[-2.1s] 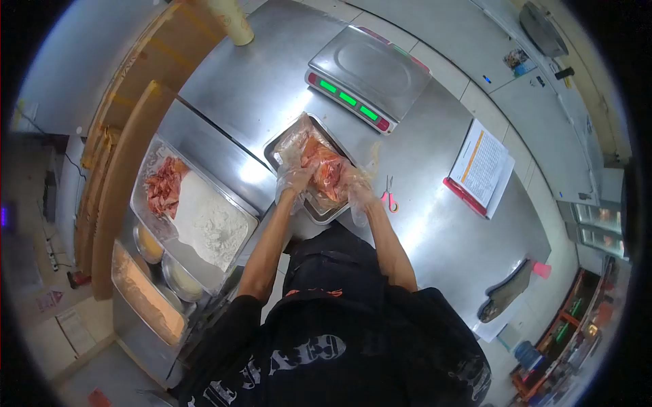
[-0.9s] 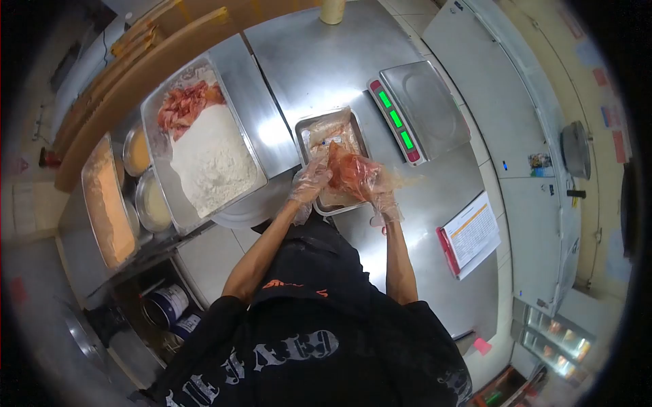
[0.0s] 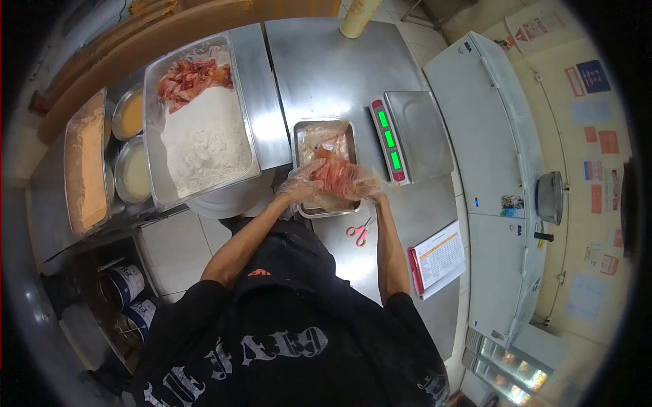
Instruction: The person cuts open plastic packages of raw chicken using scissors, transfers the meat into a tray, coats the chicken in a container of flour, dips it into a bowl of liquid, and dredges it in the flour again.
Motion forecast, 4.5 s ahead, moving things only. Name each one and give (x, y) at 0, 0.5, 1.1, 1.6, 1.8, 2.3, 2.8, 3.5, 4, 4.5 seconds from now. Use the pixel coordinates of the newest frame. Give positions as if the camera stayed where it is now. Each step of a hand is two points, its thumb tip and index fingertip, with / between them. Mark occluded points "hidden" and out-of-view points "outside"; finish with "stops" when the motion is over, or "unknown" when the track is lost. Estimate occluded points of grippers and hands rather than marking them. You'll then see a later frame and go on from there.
clear plastic bag of raw chicken: (337, 173) (330, 170) (330, 160) (340, 158) (347, 152) (353, 140) (328, 148) (331, 140) (342, 119) (326, 124)
raw chicken piece: hidden hidden hidden hidden hidden hidden hidden (353, 131) (356, 127) (302, 116)
left hand: (321, 184)/(322, 161) (317, 182)/(324, 153) (317, 186)/(315, 156) (326, 182)/(309, 150) (335, 169)/(310, 136) (333, 160)/(330, 135) (323, 166)/(315, 139) (319, 153)/(319, 138) (367, 142)/(366, 118) (307, 119)/(321, 115)
right hand: (341, 183)/(344, 170) (337, 174)/(333, 168) (344, 165)/(347, 163) (347, 165)/(348, 150) (357, 160)/(355, 144) (375, 123)/(374, 115) (349, 132)/(349, 131) (373, 131)/(372, 129) (376, 128)/(371, 124) (352, 114)/(346, 110)

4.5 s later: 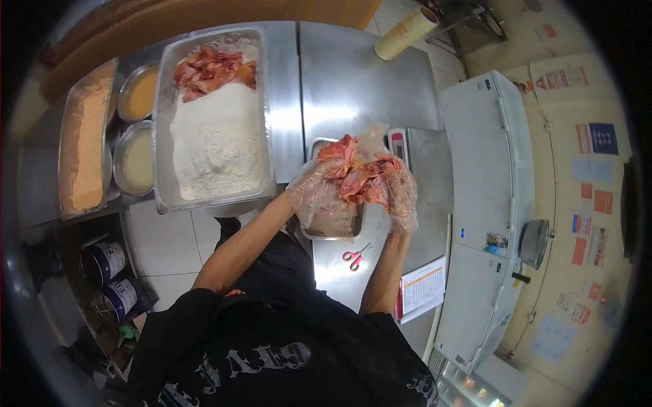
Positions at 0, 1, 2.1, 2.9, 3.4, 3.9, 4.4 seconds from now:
clear plastic bag of raw chicken: (359, 168) (337, 168) (368, 181) (346, 178) (340, 185) (351, 178) (347, 169)
raw chicken piece: (337, 155) (185, 66) hidden hidden hidden hidden hidden
left hand: (343, 160)/(354, 154) (212, 155)/(210, 130) (384, 158)/(387, 148) (313, 212)/(316, 195) (336, 200)/(321, 185) (337, 193)/(324, 178) (345, 190)/(339, 178)
right hand: (388, 166)/(381, 158) (360, 158)/(345, 152) (375, 163)/(373, 147) (360, 180)/(359, 168) (359, 191)/(351, 182) (352, 181)/(350, 169) unknown

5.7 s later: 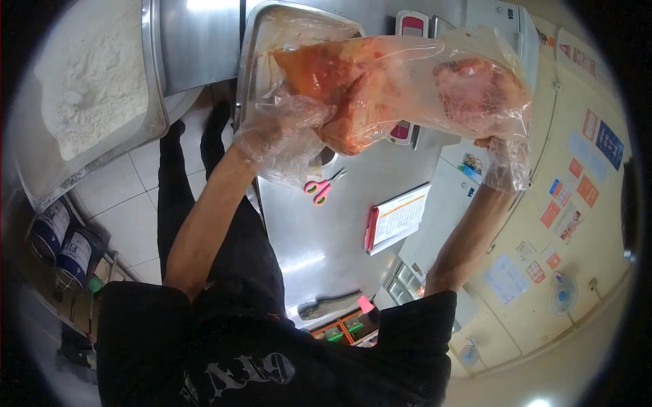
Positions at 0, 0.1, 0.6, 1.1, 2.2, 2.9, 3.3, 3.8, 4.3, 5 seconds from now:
clear plastic bag of raw chicken: (387, 88) (388, 89) (389, 84) (392, 87) (395, 100) (399, 103) (379, 104) (329, 103) (306, 115) (307, 83)
small steel tray: (297, 86) (297, 86) (297, 86) (297, 86) (297, 86) (297, 86) (297, 86) (297, 86) (272, 98) (286, 101)
left hand: (326, 109)/(325, 88) (324, 104)/(329, 86) (328, 106)/(332, 92) (341, 108)/(344, 106) (318, 110)/(325, 67) (330, 75)/(331, 52) (335, 121)/(339, 92) (326, 139)/(319, 108) (380, 71)/(363, 63) (418, 90)/(403, 77)

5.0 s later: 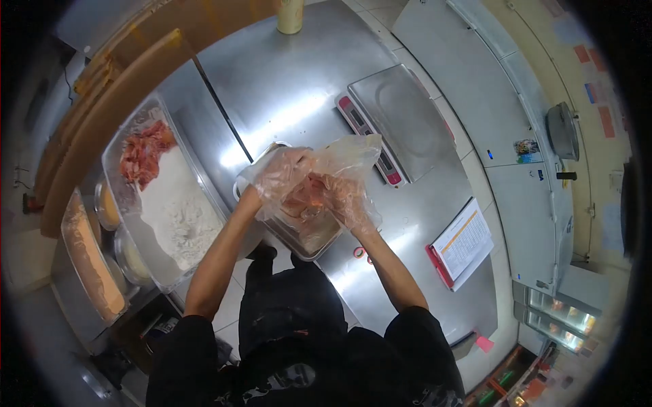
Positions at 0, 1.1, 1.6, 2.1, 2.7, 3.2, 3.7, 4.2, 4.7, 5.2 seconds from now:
clear plastic bag of raw chicken: (316, 185) (283, 173) (302, 173) (305, 168) stops
small steel tray: (296, 203) (295, 186) stops
raw chicken piece: hidden (236, 190) (107, 210) (84, 269) hidden hidden hidden hidden hidden hidden
raw chicken piece: hidden (298, 206) (284, 205) (181, 332) (93, 248) hidden hidden hidden hidden hidden
left hand: (309, 166)/(310, 162) (241, 180)/(235, 160) (111, 303)/(112, 244) (106, 333)/(97, 308) (147, 335)/(144, 322) (159, 210)/(152, 211) (172, 227)/(175, 227) (136, 185)/(135, 176) (135, 155)/(135, 161) (138, 159)/(139, 167)
right hand: (316, 191)/(313, 177) (282, 205)/(281, 186) (263, 206)/(269, 187) (182, 335)/(179, 330) (112, 278)/(112, 243) (167, 193)/(167, 181) (209, 222)/(214, 223) (163, 167)/(164, 165) (156, 143)/(163, 123) (157, 157)/(157, 135)

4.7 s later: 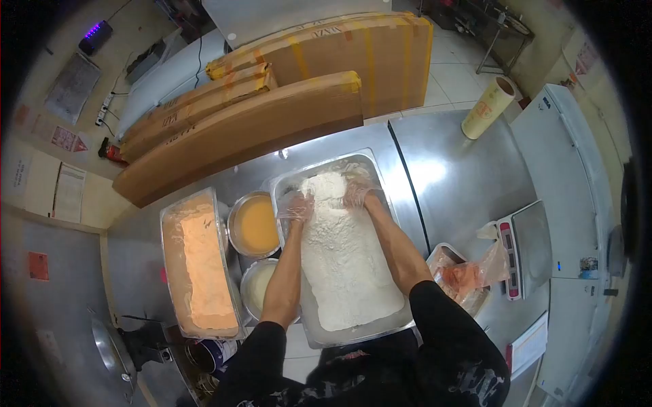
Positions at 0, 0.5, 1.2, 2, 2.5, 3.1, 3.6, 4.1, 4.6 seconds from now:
left hand: (314, 198)/(306, 201) (319, 204)/(310, 210) (323, 235)/(319, 240) (340, 298)/(329, 288) (321, 278)/(330, 278) (337, 293)/(333, 290) (327, 254)/(323, 252) (316, 236)/(316, 238) (319, 244)/(314, 246)
right hand: (346, 198)/(355, 180) (343, 213)/(346, 189) (352, 215)/(356, 204) (376, 274)/(383, 264) (374, 285)/(378, 284) (380, 292)/(386, 293) (365, 254)/(367, 253) (362, 217)/(366, 217) (360, 226)/(363, 224)

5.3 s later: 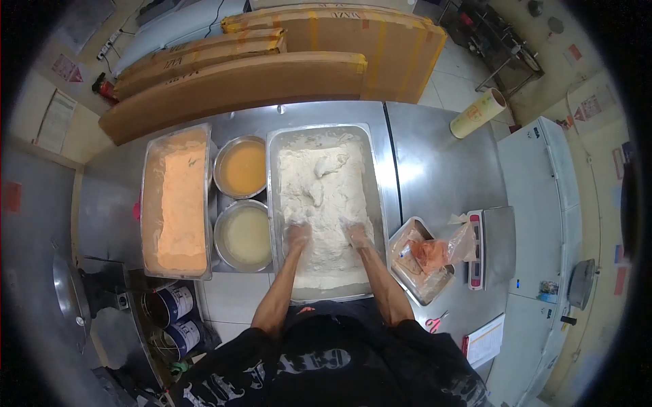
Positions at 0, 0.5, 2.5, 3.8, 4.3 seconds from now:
left hand: (305, 224)/(296, 227) (310, 249)/(304, 249) (300, 185)/(293, 177) (318, 230)/(311, 227) (316, 252)/(312, 250)
right hand: (342, 223)/(344, 222) (345, 246)/(347, 244) (347, 178)/(353, 178) (336, 213)/(334, 212) (338, 250)/(340, 249)

